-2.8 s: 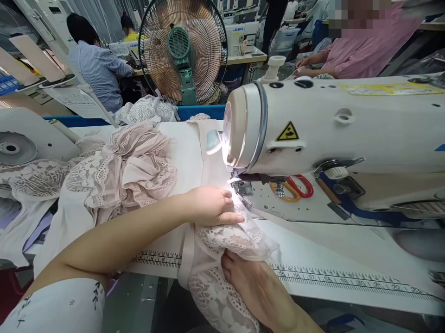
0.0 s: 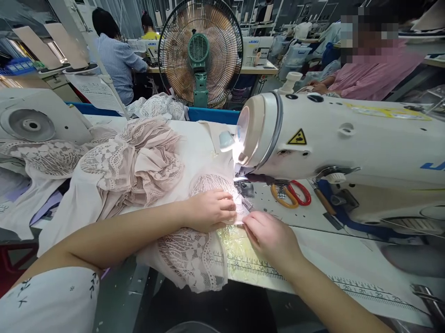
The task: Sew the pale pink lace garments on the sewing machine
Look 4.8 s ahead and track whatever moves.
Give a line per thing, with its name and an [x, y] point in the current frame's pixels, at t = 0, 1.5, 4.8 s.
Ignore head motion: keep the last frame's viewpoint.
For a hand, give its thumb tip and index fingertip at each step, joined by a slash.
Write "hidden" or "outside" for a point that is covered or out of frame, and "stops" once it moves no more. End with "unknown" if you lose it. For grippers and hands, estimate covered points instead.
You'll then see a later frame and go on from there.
pale pink lace garment: [198, 227] [202, 223] [208, 214]
left hand: [229, 225]/[237, 214] [226, 216]/[232, 218] [231, 193]/[230, 185]
right hand: [249, 222]/[249, 231] [244, 216]/[246, 223] unknown

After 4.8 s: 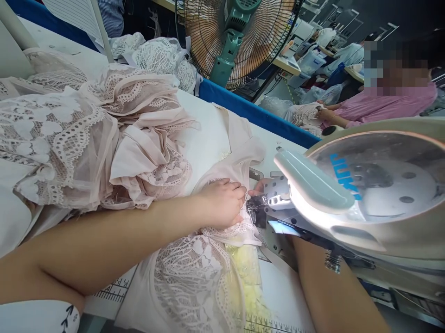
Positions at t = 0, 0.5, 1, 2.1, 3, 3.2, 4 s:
pale pink lace garment: [205, 236] [205, 236] [199, 238] [201, 238] [217, 281] [214, 256] [215, 278]
small metal thread snips: [340, 272] [340, 272] [340, 272] [340, 272] [326, 263] [312, 264] [227, 270]
left hand: [242, 219]/[239, 203] [242, 218]/[240, 200] [229, 232]/[237, 216] [219, 199]/[212, 176] [211, 248]/[205, 240] [208, 223]/[213, 198] [192, 218]/[196, 202]

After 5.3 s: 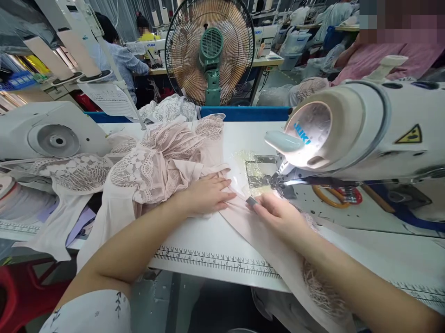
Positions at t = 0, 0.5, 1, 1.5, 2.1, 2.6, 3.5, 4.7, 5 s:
small metal thread snips: [252, 203] [232, 190] [233, 193] [243, 196] [240, 193] [253, 195] [231, 190] [234, 192] [240, 193]
left hand: [227, 206]/[234, 195] [227, 207]/[233, 198] [227, 207]/[233, 200] [228, 206]/[237, 198] [229, 205]/[237, 197] [229, 200]/[224, 190] [233, 221]/[231, 201] [233, 220]/[235, 199] [234, 221]/[238, 198]
right hand: [255, 203]/[260, 212] [239, 191]/[238, 196] [240, 195]/[240, 200] [251, 200]/[250, 206] [250, 197]/[248, 202] [257, 196]/[258, 206] [237, 191]/[235, 194] [242, 194]/[241, 198] [249, 198]/[245, 200]

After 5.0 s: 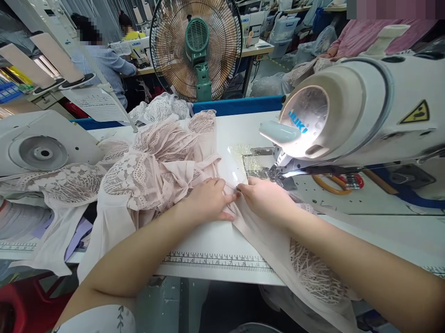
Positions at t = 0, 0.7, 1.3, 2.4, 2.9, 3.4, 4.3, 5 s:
pale pink lace garment: [268, 240] [266, 241] [264, 241] [262, 245] [262, 243] [260, 244] [262, 245] [263, 245]
small metal thread snips: [238, 191] [246, 193] [235, 192] [242, 193] [247, 192] [234, 192] [248, 197] [250, 196]
left hand: [235, 220]/[237, 195] [245, 216]/[229, 198] [242, 231]/[234, 204] [243, 227]/[231, 196] [241, 215]/[237, 199] [243, 227]/[237, 199] [243, 229]/[242, 200] [243, 229]/[242, 200]
right hand: [248, 194]/[245, 197] [251, 193]/[255, 203] [244, 194]/[243, 198] [252, 197]/[253, 204] [255, 196]/[256, 205] [247, 195]/[246, 202] [267, 202]/[263, 210] [269, 203]/[264, 208]

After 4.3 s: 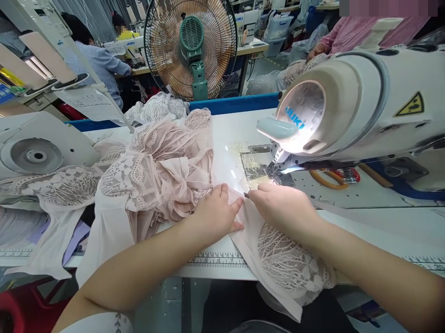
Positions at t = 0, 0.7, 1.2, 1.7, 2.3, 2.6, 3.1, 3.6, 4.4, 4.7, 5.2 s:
small metal thread snips: [248, 195] [249, 194] [239, 193] [256, 198] [242, 192] [242, 194] [261, 196] [243, 197] [248, 198] [237, 199] [254, 201]
left hand: [243, 227]/[241, 198] [243, 227]/[241, 198] [243, 226]/[239, 198] [244, 227]/[240, 198] [250, 233]/[244, 202] [249, 235]/[245, 207] [253, 235]/[247, 204] [248, 237]/[240, 202] [248, 240]/[247, 208] [248, 240]/[245, 210] [249, 240]/[248, 207]
right hand: [266, 200]/[263, 207] [268, 200]/[263, 205] [254, 196]/[251, 202] [278, 203]/[272, 210] [254, 197]/[252, 203] [256, 200]/[253, 204] [275, 204]/[276, 213] [253, 200]/[248, 203] [267, 206]/[258, 209] [246, 201]/[243, 202] [272, 208]/[260, 206]

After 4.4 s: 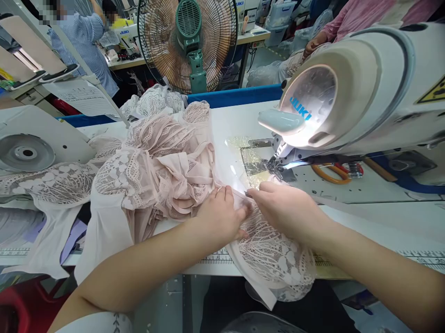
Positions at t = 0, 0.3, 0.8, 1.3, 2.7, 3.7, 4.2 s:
small metal thread snips: [248, 194] [237, 196] [254, 197] [239, 195] [256, 200] [241, 199] [246, 196]
left hand: [248, 237]/[247, 204] [248, 236]/[244, 206] [248, 236]/[248, 203] [247, 236]/[242, 205] [237, 223]/[234, 202] [237, 225]/[241, 205] [238, 227]/[242, 206]
right hand: [267, 202]/[258, 205] [246, 197]/[242, 198] [272, 204]/[260, 202] [254, 200]/[249, 202] [267, 202]/[268, 210] [254, 198]/[250, 199] [256, 193]/[254, 201]

